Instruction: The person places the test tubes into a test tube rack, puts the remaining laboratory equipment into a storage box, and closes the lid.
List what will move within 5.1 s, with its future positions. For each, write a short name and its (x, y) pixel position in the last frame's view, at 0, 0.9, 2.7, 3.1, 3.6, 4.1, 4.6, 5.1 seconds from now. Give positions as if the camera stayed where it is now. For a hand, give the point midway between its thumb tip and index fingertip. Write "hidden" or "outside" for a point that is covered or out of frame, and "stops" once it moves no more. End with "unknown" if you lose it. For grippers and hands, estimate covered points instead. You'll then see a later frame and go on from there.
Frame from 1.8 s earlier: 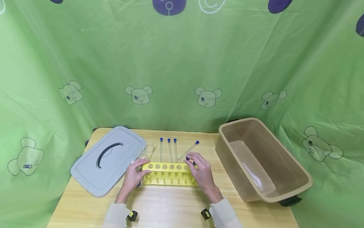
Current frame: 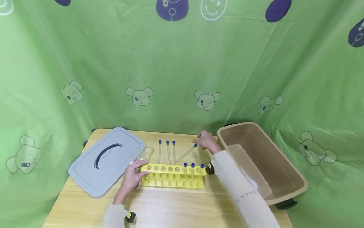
blue-capped test tube: (187, 153) (187, 153) hidden (189, 142) (188, 132) (186, 134) (184, 148) (180, 158)
right hand: (204, 140) (200, 142) (199, 147) (198, 136) (199, 122) (196, 125) (192, 139) (189, 150)

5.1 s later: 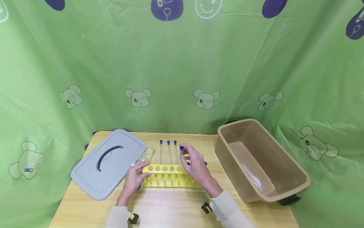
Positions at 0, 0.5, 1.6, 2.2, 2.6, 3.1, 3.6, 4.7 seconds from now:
blue-capped test tube: (181, 158) (180, 164) (180, 166) stops
blue-capped test tube: hidden hidden hidden (191, 172) (192, 169) (194, 168) (194, 168) (213, 171)
right hand: (189, 150) (188, 157) (189, 161) (196, 166) (198, 168) (201, 163) (202, 163) (210, 169)

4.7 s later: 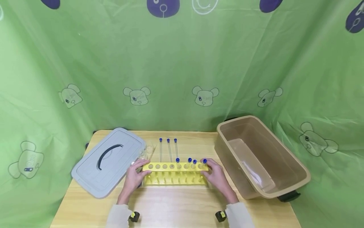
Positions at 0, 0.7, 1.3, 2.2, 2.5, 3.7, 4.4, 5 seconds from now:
yellow test tube rack: (175, 173) (184, 174) (194, 175) stops
blue-capped test tube: (160, 151) (160, 151) (160, 151) (165, 150) (165, 150) (171, 139) (186, 154) (191, 159)
left hand: (160, 166) (162, 157) (170, 152) (172, 157) (171, 156) (184, 140) (199, 154) (202, 158)
right hand: (210, 166) (218, 167) (225, 168) (229, 170) stops

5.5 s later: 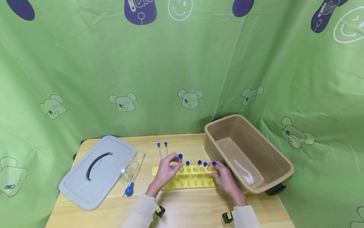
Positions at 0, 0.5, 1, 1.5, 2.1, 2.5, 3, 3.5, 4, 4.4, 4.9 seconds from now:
blue-capped test tube: (160, 154) (160, 154) (160, 154) (160, 154) (160, 154) (160, 154) (160, 154) (163, 153) (163, 151) (163, 145) (163, 140)
left hand: (191, 162) (192, 165) (192, 168) (192, 167) (179, 157) (172, 144) (170, 148) (169, 151) (168, 151) (168, 142) (170, 137)

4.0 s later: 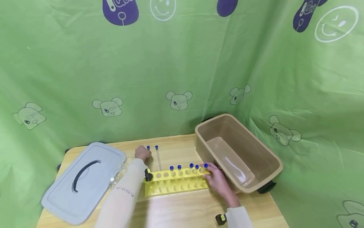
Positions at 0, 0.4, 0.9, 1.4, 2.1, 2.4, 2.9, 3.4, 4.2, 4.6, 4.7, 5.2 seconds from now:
blue-capped test tube: (151, 158) (150, 152) (150, 147) (151, 147) (156, 159) (159, 164) (164, 169) (165, 173) (165, 175) stops
left hand: (158, 154) (158, 145) (160, 141) (161, 140) (167, 154) (170, 159) (173, 165) (175, 169) (175, 171) (174, 172) (174, 172) (165, 155)

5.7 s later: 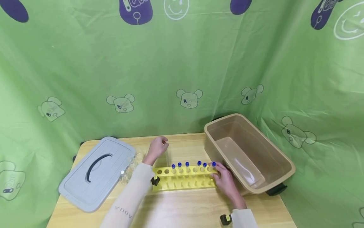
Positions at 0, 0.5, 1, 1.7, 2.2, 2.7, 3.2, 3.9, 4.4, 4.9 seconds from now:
blue-capped test tube: (167, 156) (167, 156) (169, 154) (169, 152) (167, 148) (168, 145) (162, 153) (160, 164) (163, 169) (163, 171)
left hand: (177, 142) (176, 148) (175, 150) (174, 148) (174, 141) (174, 139) (172, 149) (173, 160) (175, 165) (175, 167)

